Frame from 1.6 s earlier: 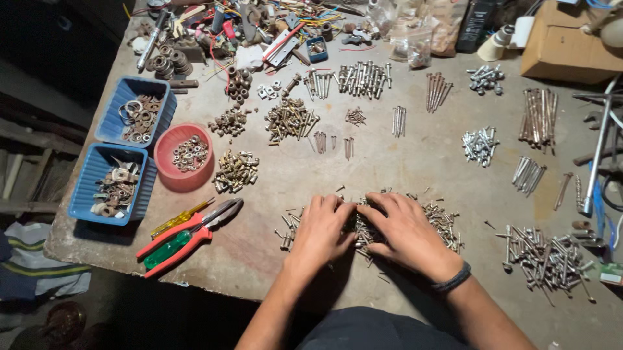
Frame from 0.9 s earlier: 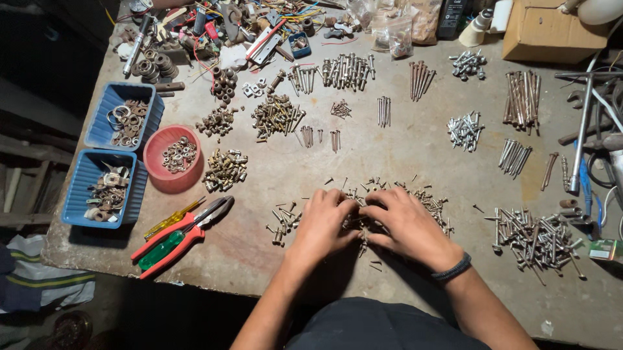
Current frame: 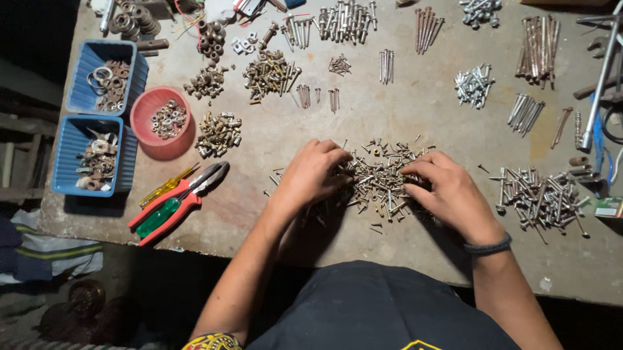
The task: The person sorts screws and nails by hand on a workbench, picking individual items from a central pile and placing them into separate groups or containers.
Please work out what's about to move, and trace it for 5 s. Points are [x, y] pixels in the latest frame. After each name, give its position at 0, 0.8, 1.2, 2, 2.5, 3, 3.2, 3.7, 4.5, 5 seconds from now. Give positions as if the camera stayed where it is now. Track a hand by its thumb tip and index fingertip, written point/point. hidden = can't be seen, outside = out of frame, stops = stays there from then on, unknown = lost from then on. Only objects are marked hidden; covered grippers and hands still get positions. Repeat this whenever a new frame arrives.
short brass fitting: hidden hidden hidden hidden [361, 164] [338, 175] [335, 175] [313, 171] [195, 130] hidden
left hand: [347, 180]/[348, 157] [335, 177]/[343, 163] [309, 167]/[312, 153] [306, 186]/[301, 173] [333, 175]/[334, 163] [333, 178]/[336, 168] [330, 176]/[334, 170] [306, 170]/[309, 163] [190, 139]/[190, 130] [283, 200]/[281, 187]
right hand: [408, 189]/[405, 172] [388, 202]/[391, 193] [352, 209]/[348, 195] [370, 164]/[369, 157] [370, 165]/[359, 162] [347, 175]/[341, 168] [343, 177]/[336, 168] [320, 170]/[315, 159] [209, 134]/[204, 127] [318, 195]/[312, 180]

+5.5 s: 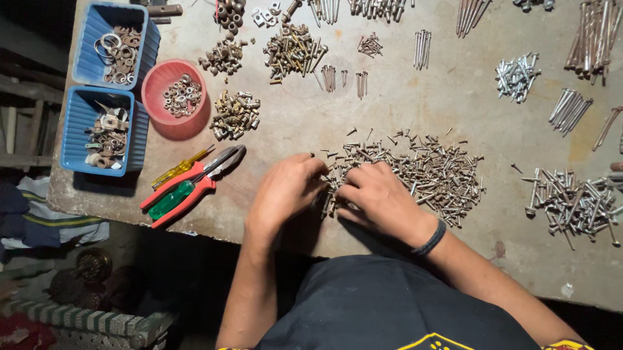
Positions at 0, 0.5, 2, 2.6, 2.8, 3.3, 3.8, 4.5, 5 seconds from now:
small brass screw: hidden hidden [341, 141] [275, 23] hidden hidden hidden hidden hidden
short silver sleeve bolt: hidden hidden hidden [373, 182] [373, 182] [384, 192] [375, 191] [236, 95] hidden
left hand: [324, 184]/[321, 171] [320, 191]/[318, 182] [340, 140]/[344, 132] [271, 29]/[281, 18] [271, 36]/[277, 20] [334, 142]/[334, 128] [371, 199]/[370, 181] [228, 98]/[223, 91] [274, 133]/[270, 126]
right hand: [340, 214]/[340, 196] [350, 211]/[352, 195] [353, 149]/[352, 133] [281, 30]/[285, 21] [296, 37]/[297, 28] [389, 195]/[387, 181] [384, 198]/[387, 185] [241, 94]/[235, 81] [324, 121]/[324, 112]

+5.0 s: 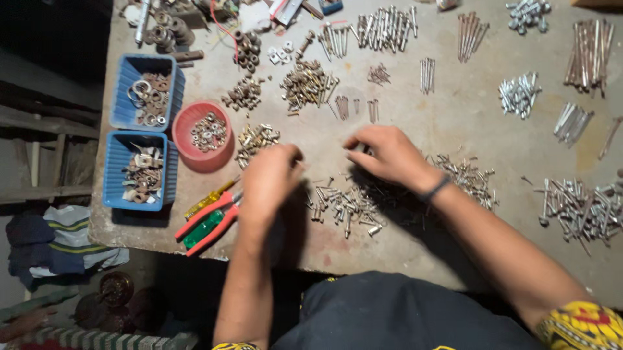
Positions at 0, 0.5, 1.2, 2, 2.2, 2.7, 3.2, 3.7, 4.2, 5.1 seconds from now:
short silver metal sleeve: [375, 230] [376, 220] [303, 146] hidden hidden hidden hidden hidden hidden hidden
long silver bolt: hidden hidden hidden hidden [351, 222] [351, 222] [367, 196] [396, 58] outside outside
left hand: [301, 167]/[296, 159] [382, 230]/[375, 219] [300, 151]/[293, 142] [317, 184]/[310, 171] [344, 211]/[337, 198] [360, 214]/[355, 196] [361, 201]/[358, 188] [391, 67]/[394, 54] outside [375, 4]/outside
right hand: [351, 154]/[350, 145] [390, 228]/[392, 220] [311, 149]/[310, 140] [355, 180]/[356, 170] [364, 208]/[347, 204] [383, 208]/[381, 199] [383, 213]/[380, 207] [407, 62]/[406, 48] outside outside

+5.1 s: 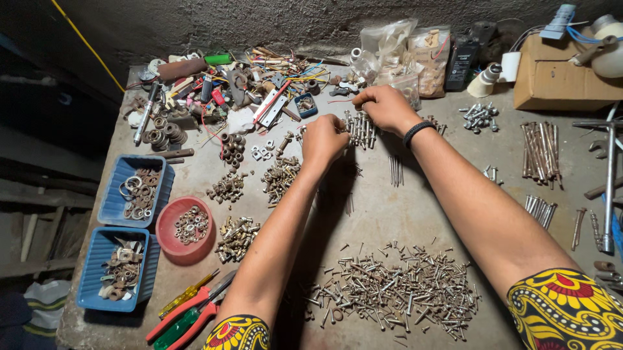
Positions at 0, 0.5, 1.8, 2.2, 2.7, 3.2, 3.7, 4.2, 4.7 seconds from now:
bright silver screw: hidden hidden hidden hidden hidden hidden [434, 301] [438, 303] [467, 278]
left hand: [344, 135]/[340, 130] [340, 139]/[330, 126] [396, 295]/[389, 276] [380, 319]/[373, 299] [413, 330]/[407, 317] [413, 321]/[402, 313] [422, 309]/[427, 286] [430, 303]/[439, 296] [457, 269]/[449, 282]
right hand: [369, 106]/[357, 102] [363, 110]/[348, 109] [442, 315]/[441, 280] [469, 329]/[468, 315] [443, 349]/[443, 330] outside/[439, 344] [448, 314]/[441, 288] [454, 315]/[449, 297] [489, 295]/[494, 283]

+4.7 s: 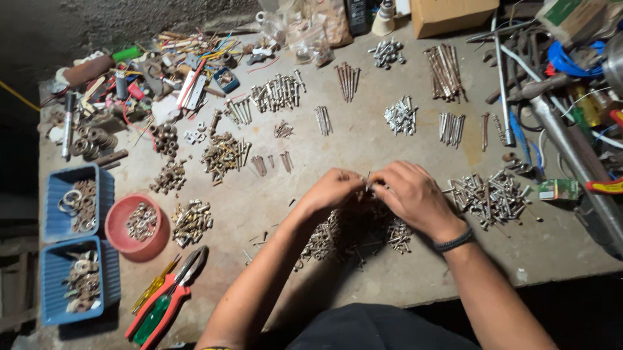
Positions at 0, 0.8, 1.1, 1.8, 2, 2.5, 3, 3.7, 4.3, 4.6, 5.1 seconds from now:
bright silver screw: [368, 185] [399, 110] hidden hidden hidden hidden hidden hidden hidden hidden hidden
left hand: [366, 183]/[364, 196] [390, 111]/[387, 101] [377, 131]/[375, 114] [335, 233]/[333, 215] [349, 230]/[347, 212] [343, 238]/[349, 224] [376, 229]/[364, 221] [364, 219]/[358, 215] [371, 209]/[364, 200] [359, 207]/[352, 203] [362, 226]/[355, 218]
right hand: [377, 190]/[378, 179] [404, 115]/[412, 111] [416, 136]/[421, 131] [404, 209]/[396, 193] [399, 216]/[395, 200] [393, 217]/[396, 209] [404, 191]/[405, 179] [407, 190]/[403, 179] [395, 191]/[395, 183] [396, 190]/[398, 185] [403, 183]/[400, 179]

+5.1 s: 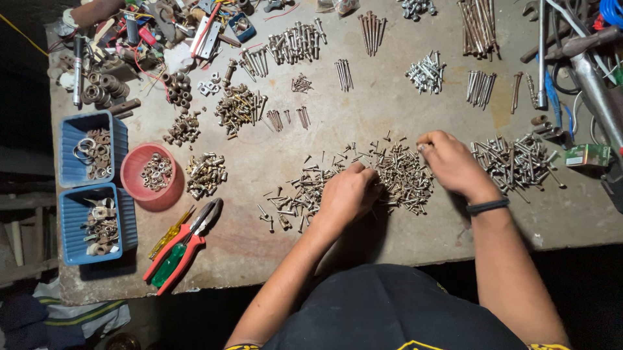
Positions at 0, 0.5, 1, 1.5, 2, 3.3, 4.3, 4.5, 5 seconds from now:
small dark screw: hidden hidden hidden hidden hidden hidden [351, 165] [338, 175] [335, 162]
left hand: [379, 188]/[372, 181] [393, 188]/[386, 186] [375, 194]/[371, 184] [379, 182]/[372, 170] [374, 207]/[366, 199] [340, 197]/[331, 182] [337, 186]/[329, 178] [333, 182]/[330, 177] [326, 174]/[325, 166]
right hand: [424, 146]/[422, 141] [421, 156]/[410, 146] [400, 184]/[400, 178] [421, 151]/[416, 144] [408, 160]/[409, 151] [370, 177]/[370, 169] [358, 168]/[357, 161] [346, 176]/[347, 167] [346, 160]/[344, 155]

